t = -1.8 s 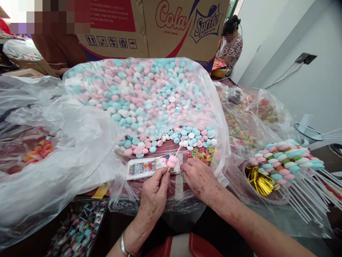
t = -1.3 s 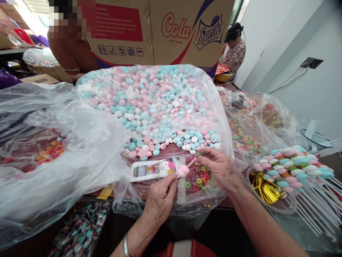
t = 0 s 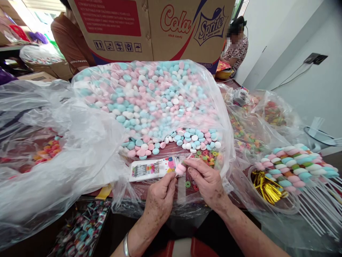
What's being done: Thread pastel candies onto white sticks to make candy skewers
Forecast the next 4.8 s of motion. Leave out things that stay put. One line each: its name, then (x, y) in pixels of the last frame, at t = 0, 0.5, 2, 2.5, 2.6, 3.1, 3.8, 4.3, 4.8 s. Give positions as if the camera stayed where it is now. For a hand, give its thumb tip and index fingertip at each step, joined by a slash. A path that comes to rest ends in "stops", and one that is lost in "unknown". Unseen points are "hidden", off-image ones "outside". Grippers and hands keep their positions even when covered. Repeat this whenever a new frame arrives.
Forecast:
right hand: (191, 168)/(183, 161) (192, 168)/(180, 160) (195, 150)/(192, 149) (194, 152)/(191, 150) (194, 151)/(192, 149) (195, 149)/(192, 148) (196, 157)/(189, 156) (192, 148)/(190, 143) (191, 149)/(189, 143)

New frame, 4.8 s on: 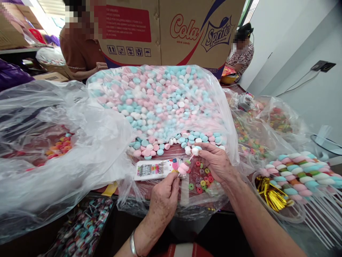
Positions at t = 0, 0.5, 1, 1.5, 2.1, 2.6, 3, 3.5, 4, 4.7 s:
white skewer stick with pink marshmallow: (183, 168) (183, 170) (182, 170) (181, 170) (182, 170) (182, 170) (182, 171) (184, 172) (182, 173) (174, 168)
green ring candy: (187, 163) (187, 163) (184, 166) (184, 165) (185, 165) (186, 165) (187, 167) (188, 167) (186, 170) (177, 163)
blue and white marshmallow: (196, 151) (192, 154) (186, 164) (187, 161) (188, 161) (189, 161) (190, 162) (191, 163) (188, 167) (179, 158)
orange and green ring candy: hidden hidden hidden hidden (201, 154) (200, 155) (200, 155) (198, 155) (192, 164) (182, 153)
left hand: (176, 179)/(180, 179) (176, 180)/(180, 178) (177, 178)/(180, 177) (177, 179)/(180, 180) (176, 180)/(180, 178) (176, 180)/(181, 177) (177, 180)/(181, 177) (178, 180)/(182, 179) (177, 179)/(181, 179) (173, 176)/(174, 185)
right hand: (197, 151)/(194, 145) (195, 156)/(189, 149) (192, 167)/(181, 157) (206, 154)/(201, 152) (205, 156)/(199, 154) (200, 163)/(197, 165) (200, 163)/(195, 164) (199, 156)/(200, 153) (194, 165)/(190, 162) (192, 151)/(189, 150)

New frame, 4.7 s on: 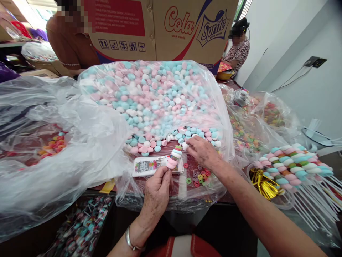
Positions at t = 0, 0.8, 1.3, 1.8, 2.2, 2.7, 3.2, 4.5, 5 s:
white skewer stick with pink marshmallow: (172, 163) (172, 162) (172, 163) (172, 164) (176, 165) (178, 167) (177, 167) (199, 161) (316, 145)
green ring candy: (174, 158) (175, 158) (175, 158) (175, 159) (179, 160) (182, 162) (181, 162) (202, 156) hidden
blue and white marshmallow: (176, 153) (177, 153) (178, 153) (178, 154) (182, 156) (185, 158) (184, 158) (204, 151) (313, 136)
orange and green ring candy: (178, 148) (179, 148) (180, 148) (181, 148) (185, 150) (188, 153) (186, 153) (206, 147) hidden
white marshmallow: (185, 146) (185, 146) (185, 145) (190, 154) (190, 150) (194, 147) (190, 148) (216, 143) (325, 127)
left hand: (170, 171)/(171, 180) (171, 171)/(172, 178) (171, 171)/(172, 178) (171, 172)/(173, 179) (173, 172)/(176, 174) (175, 172)/(179, 174) (175, 173)/(178, 174) (199, 171)/(196, 177) unknown
right hand: (188, 147)/(186, 146) (195, 147)/(188, 146) (187, 145)/(183, 145) (194, 153)/(190, 154) (191, 154)/(185, 151) (195, 147)/(191, 141) (191, 150)/(186, 143) (211, 154)/(208, 138) (312, 141)/(304, 124)

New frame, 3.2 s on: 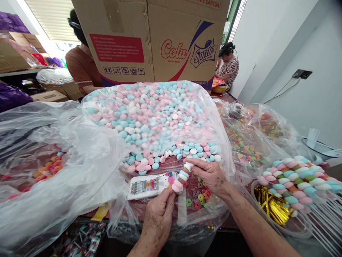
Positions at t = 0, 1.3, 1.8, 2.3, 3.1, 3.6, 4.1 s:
white skewer stick with pink marshmallow: (177, 186) (199, 180) (320, 160) hidden hidden hidden hidden
green ring candy: (181, 181) (201, 174) hidden hidden hidden hidden hidden
blue and white marshmallow: (183, 176) (203, 169) (314, 150) hidden hidden hidden hidden
orange and green ring candy: (186, 171) (205, 165) hidden hidden hidden hidden hidden
white marshmallow: (188, 166) (214, 161) (323, 142) hidden hidden hidden hidden
clear printed candy wrapper: (152, 185) (152, 185) (152, 185) (152, 185) (162, 182) (165, 181) (162, 170)
left hand: (174, 194)/(178, 195) (199, 192)/(197, 198) unknown
right hand: (191, 168)/(185, 160) (209, 173)/(206, 155) (314, 155)/(303, 138) (278, 188)/(272, 167) (211, 196)/(203, 185) (213, 196)/(203, 186) (209, 199)/(200, 188)

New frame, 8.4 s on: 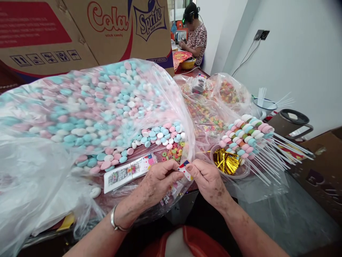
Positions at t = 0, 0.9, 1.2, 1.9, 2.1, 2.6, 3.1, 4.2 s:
clear printed candy wrapper: (178, 181) (175, 186) (173, 189) (170, 193) (170, 195) (169, 199) (171, 193) (171, 187)
left hand: (182, 173)/(178, 180) (176, 170)/(170, 184) (175, 172)/(170, 184) (176, 177)/(176, 184) (177, 175)/(176, 185) (176, 178)/(173, 188) (175, 182)/(174, 188) (171, 183)/(167, 188)
right hand: (188, 166)/(194, 180) (186, 164)/(187, 178) (183, 170)/(182, 176) (181, 176)/(178, 176) (181, 176)/(178, 171) (182, 179)/(179, 185) (181, 183)/(180, 189) (185, 178)/(179, 178)

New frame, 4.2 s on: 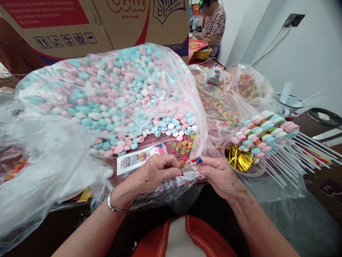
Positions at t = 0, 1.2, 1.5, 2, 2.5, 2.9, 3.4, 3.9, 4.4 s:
clear printed candy wrapper: (182, 176) (179, 176) (174, 185) (169, 180) (164, 181) (166, 177) (166, 180) (161, 178) (163, 177)
left hand: (181, 172)/(177, 176) (171, 178)/(167, 182) (167, 196)/(168, 190) (163, 185)/(161, 191) (160, 176)/(154, 190) (160, 180)/(164, 179) (158, 178)/(158, 186) (153, 174)/(152, 184) (156, 176)/(156, 184)
right hand: (196, 168)/(190, 168) (191, 178)/(189, 185) (183, 187)/(177, 192) (173, 178)/(174, 185) (173, 180)/(168, 180) (172, 176)/(172, 185) (174, 180)/(176, 188) (174, 174)/(168, 177) (172, 175)/(164, 173)

